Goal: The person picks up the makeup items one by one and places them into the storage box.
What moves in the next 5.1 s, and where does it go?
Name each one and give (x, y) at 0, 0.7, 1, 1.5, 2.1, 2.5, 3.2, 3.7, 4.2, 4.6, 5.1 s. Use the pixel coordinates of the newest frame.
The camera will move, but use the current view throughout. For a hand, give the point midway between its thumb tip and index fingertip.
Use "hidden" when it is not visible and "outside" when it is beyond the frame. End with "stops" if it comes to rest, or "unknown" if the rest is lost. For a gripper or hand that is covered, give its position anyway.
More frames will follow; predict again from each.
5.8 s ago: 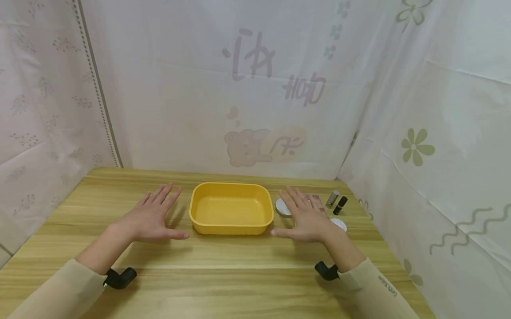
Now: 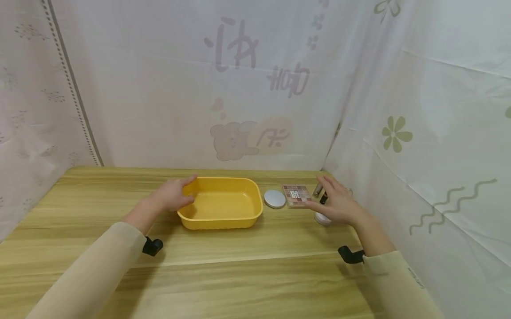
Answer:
small round white cosmetic jar: (323, 218) (323, 218) (324, 216) (323, 215) (323, 214) (323, 214) (313, 207) (297, 194) (285, 192) (281, 193) (275, 189)
right hand: (320, 188) (326, 204) (328, 210) (328, 215) (329, 214) (329, 214) (318, 206) (303, 194) (291, 191) (287, 192) (281, 188)

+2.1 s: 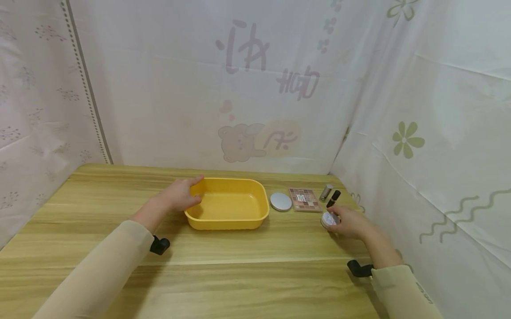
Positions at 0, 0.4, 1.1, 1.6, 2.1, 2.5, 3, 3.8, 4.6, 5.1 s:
small round white cosmetic jar: (331, 219) (330, 218) (321, 211) (305, 197) (293, 195) (288, 196) (282, 191) (273, 185) (257, 190) (251, 196)
right hand: (336, 219) (335, 219) (325, 210) (310, 197) (298, 195) (294, 195) (287, 190) (277, 184) (262, 189) (257, 196)

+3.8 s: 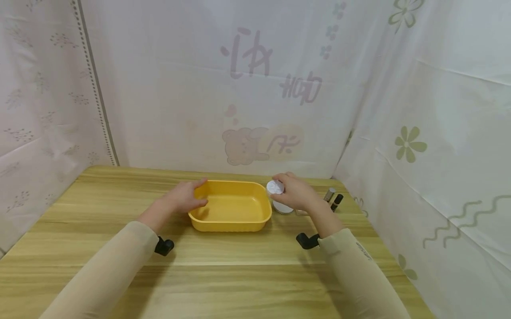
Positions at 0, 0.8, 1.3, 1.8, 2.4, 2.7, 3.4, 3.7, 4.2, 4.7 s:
small round white cosmetic jar: (275, 188) (259, 192) (254, 199) (252, 204) stops
right hand: (280, 187) (264, 192) (260, 199) (258, 205) (257, 206) (258, 207) (258, 205) (258, 203) (265, 193) (273, 187)

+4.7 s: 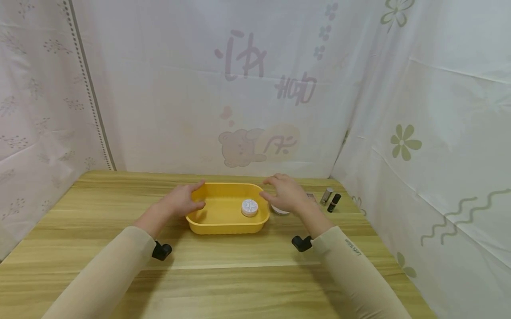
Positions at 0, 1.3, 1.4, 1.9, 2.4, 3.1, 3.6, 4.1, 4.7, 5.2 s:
round silver compact: (280, 208) (280, 205) (281, 205) (281, 205) (281, 205) (281, 204) (282, 197) (280, 189) (275, 181) (265, 179)
right hand: (271, 188) (288, 203) (288, 203) (287, 204) (288, 205) (288, 204) (288, 199) (288, 191) (283, 182) (273, 180)

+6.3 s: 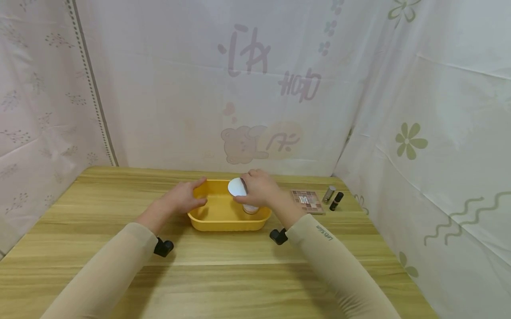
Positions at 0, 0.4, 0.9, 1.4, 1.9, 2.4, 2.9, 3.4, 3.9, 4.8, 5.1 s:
round silver compact: (239, 187) (229, 194) (221, 201) (224, 203) (227, 206) stops
right hand: (247, 189) (237, 195) (229, 203) (231, 204) (234, 206) (234, 208) (234, 205) (232, 200) (234, 190) (251, 176) (261, 175)

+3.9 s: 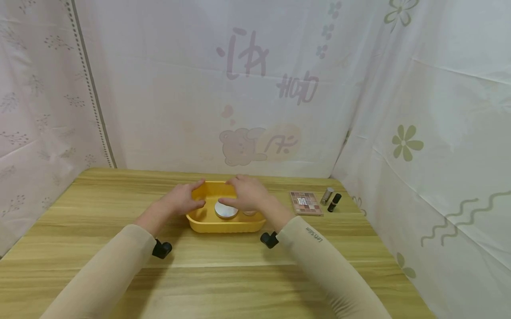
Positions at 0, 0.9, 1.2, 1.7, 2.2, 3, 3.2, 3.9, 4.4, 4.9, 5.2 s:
right hand: (232, 192) (250, 178) (260, 176) (282, 176) (303, 184) (311, 200) (311, 201) (311, 202) (310, 203) (310, 200) (309, 198)

